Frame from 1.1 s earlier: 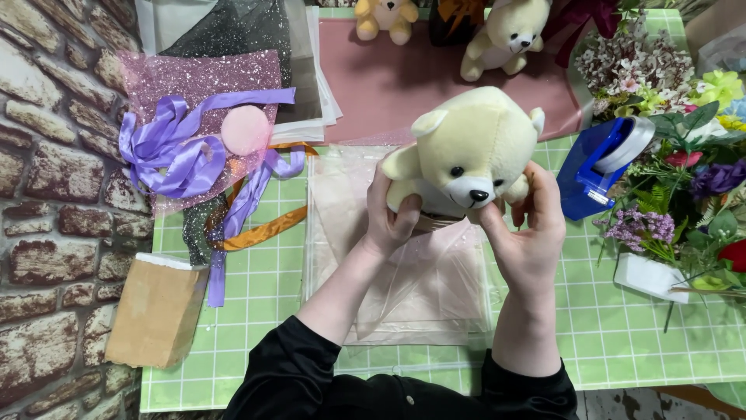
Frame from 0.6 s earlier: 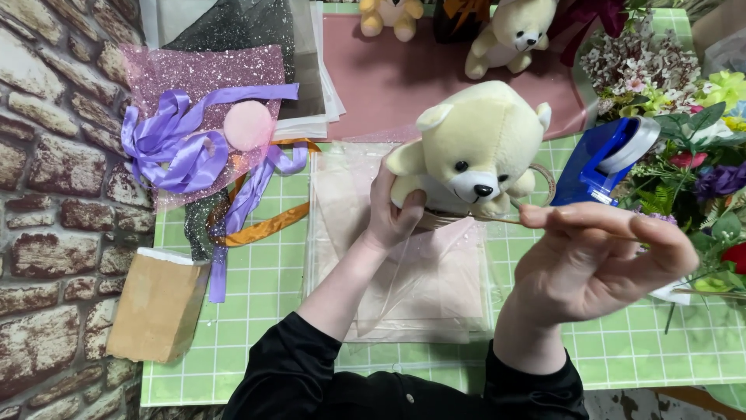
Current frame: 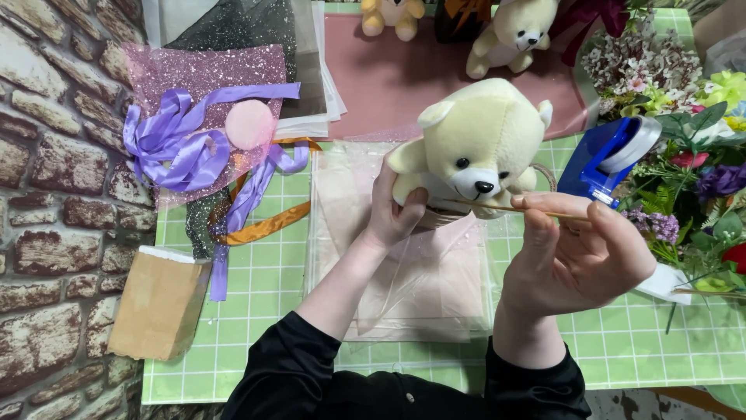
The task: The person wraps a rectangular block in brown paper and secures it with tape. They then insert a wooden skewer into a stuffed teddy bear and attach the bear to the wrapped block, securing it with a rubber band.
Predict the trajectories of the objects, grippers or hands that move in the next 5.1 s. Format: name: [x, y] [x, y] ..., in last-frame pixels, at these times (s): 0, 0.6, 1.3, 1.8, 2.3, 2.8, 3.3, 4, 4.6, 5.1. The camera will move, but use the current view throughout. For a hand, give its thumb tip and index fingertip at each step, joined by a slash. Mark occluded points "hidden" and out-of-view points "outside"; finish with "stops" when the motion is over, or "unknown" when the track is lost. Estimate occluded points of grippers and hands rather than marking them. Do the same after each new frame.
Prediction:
cream teddy bear: [471, 152] [473, 149] [474, 147] [474, 145] [472, 148] [469, 152] [468, 153] [468, 154] [470, 147] [505, 144]
wooden skewer: [519, 210] [522, 209] [524, 213] [524, 201] [509, 191] [500, 197] hidden hidden hidden [512, 177]
block wrapped in brown paper: [441, 220] [441, 220] [441, 220] [441, 220] [441, 220] [441, 220] [441, 220] [441, 220] [441, 220] [424, 273]
left hand: [420, 190]/[414, 146] [421, 190]/[416, 149] [419, 191]/[416, 150] [420, 188]/[418, 148] [421, 190]/[419, 153] [415, 184]/[412, 152] [413, 184]/[409, 154] [413, 181]/[410, 156] [421, 182]/[413, 147] [480, 204]/[441, 128]
right hand: [550, 212]/[602, 217] [519, 202]/[537, 208] [507, 198]/[515, 206] [515, 188]/[513, 195] [504, 180]/[498, 191] [484, 187]/[488, 201] [456, 191]/[472, 211] [442, 194]/[452, 205] [467, 190]/[478, 188] [506, 178]/[514, 180]

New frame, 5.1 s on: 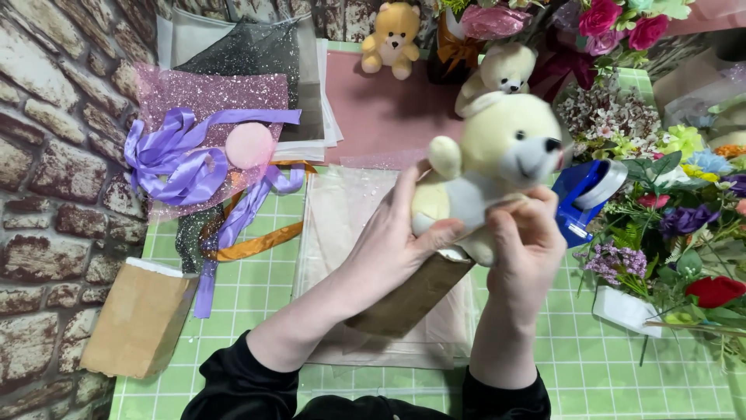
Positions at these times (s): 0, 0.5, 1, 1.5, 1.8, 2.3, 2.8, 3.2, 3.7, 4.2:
cream teddy bear: [490, 177] [419, 196] [422, 208] [433, 204] [437, 202] [448, 209] [450, 208] [451, 201] [416, 220] [347, 175]
wooden skewer: [495, 208] [421, 220] [420, 233] [430, 230] [434, 224] [441, 239] [445, 237] [446, 234] [412, 258] [359, 204]
block wrapped in brown paper: [414, 292] [396, 299] [400, 313] [405, 308] [400, 297] [396, 298] [398, 298] [400, 302] [397, 327] [404, 266]
left hand: [467, 229]/[433, 160] [411, 222]/[389, 196] [411, 240]/[396, 207] [416, 248]/[398, 202] [417, 272]/[392, 208] [417, 293]/[398, 194] [417, 292]/[405, 194] [422, 294]/[407, 192] [429, 241]/[404, 200] [356, 174]/[327, 166]
right hand: [491, 208]/[497, 210] [426, 204]/[443, 191] [427, 214]/[453, 184] [438, 211]/[470, 179] [445, 206]/[473, 176] [445, 218]/[473, 176] [453, 221]/[470, 193] [457, 216]/[462, 191] [417, 238]/[439, 202] [419, 290]/[428, 210]

